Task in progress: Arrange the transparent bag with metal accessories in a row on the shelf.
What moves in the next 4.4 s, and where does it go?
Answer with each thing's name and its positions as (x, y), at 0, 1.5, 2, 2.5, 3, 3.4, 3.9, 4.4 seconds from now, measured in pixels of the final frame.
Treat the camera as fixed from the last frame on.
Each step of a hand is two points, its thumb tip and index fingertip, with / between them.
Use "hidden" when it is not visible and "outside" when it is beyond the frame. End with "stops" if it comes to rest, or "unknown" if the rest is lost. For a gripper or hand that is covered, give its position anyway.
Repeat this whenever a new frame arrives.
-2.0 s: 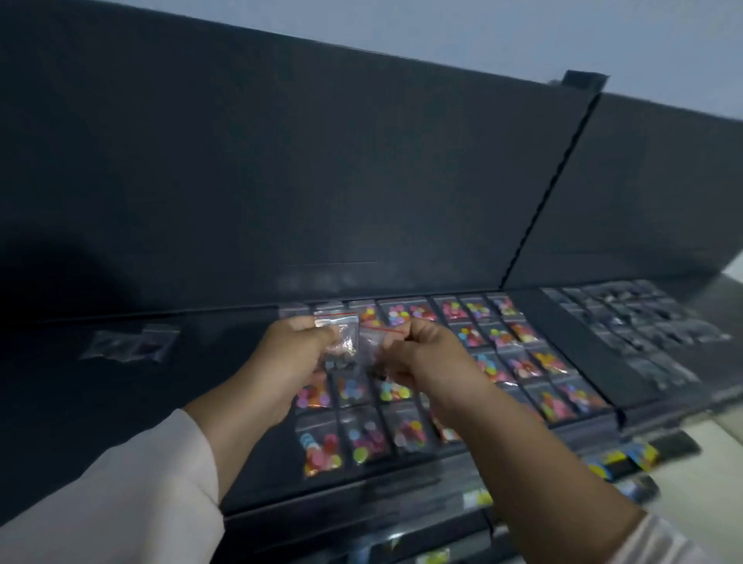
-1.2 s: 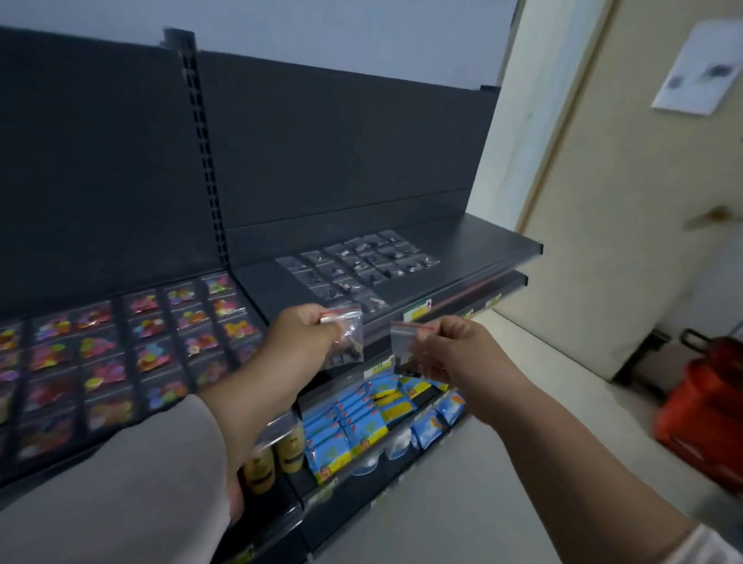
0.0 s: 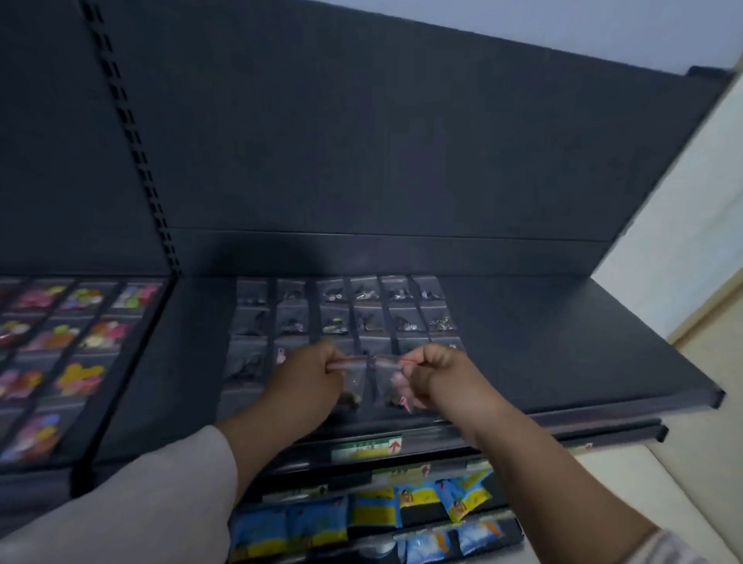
clear zip bag of metal accessories: (349, 386) (370, 401) (303, 406) stops
clear zip bag with pink metal accessories: (397, 386) (382, 397) (342, 410) hidden hidden hidden hidden hidden
left hand: (338, 371)/(346, 378) (346, 395)/(354, 397) (261, 400)/(251, 359) outside unknown
right hand: (405, 367)/(401, 370) (382, 392)/(374, 386) (322, 370)/(310, 334) outside outside outside outside outside

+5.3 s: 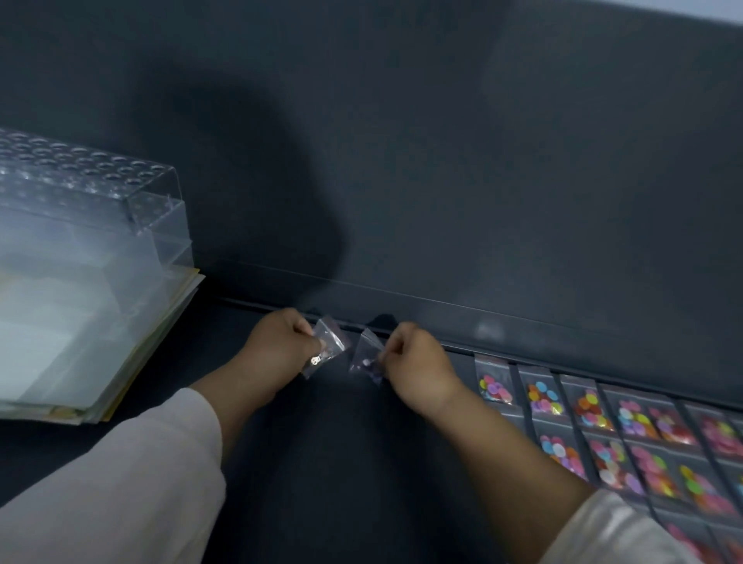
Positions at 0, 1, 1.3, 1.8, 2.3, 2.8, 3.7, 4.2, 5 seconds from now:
clear zip bag with silver metal accessories: (325, 345) outside outside outside outside outside outside outside outside
clear zip bag with dark metal accessories: (368, 355) outside outside outside outside outside outside outside outside
left hand: (322, 342)/(314, 338) outside outside outside outside outside outside outside outside
right hand: (387, 355)/(388, 356) outside unknown

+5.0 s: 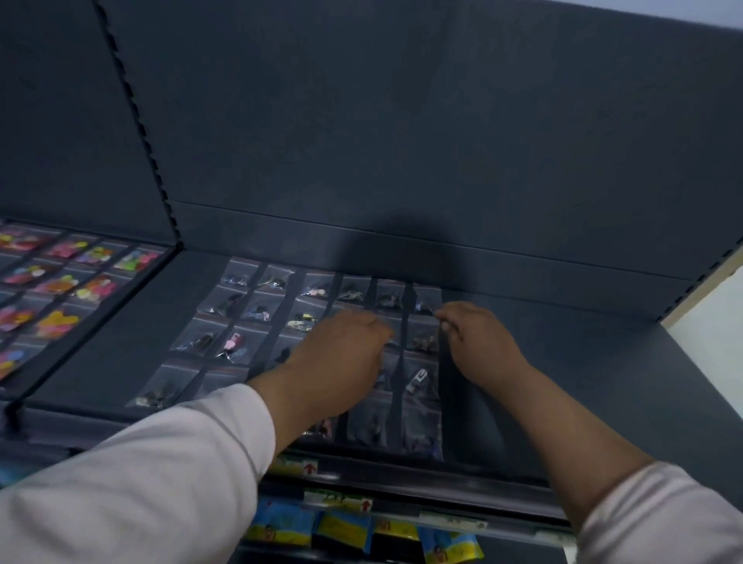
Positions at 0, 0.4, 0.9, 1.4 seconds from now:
left hand: (369, 345)/(385, 339) (421, 310)/(429, 288) (430, 328)/(424, 307) (423, 324)/(417, 293)
right hand: (451, 325)/(438, 319) (455, 308)/(422, 282) (432, 304)/(425, 285) (430, 302)/(427, 283)

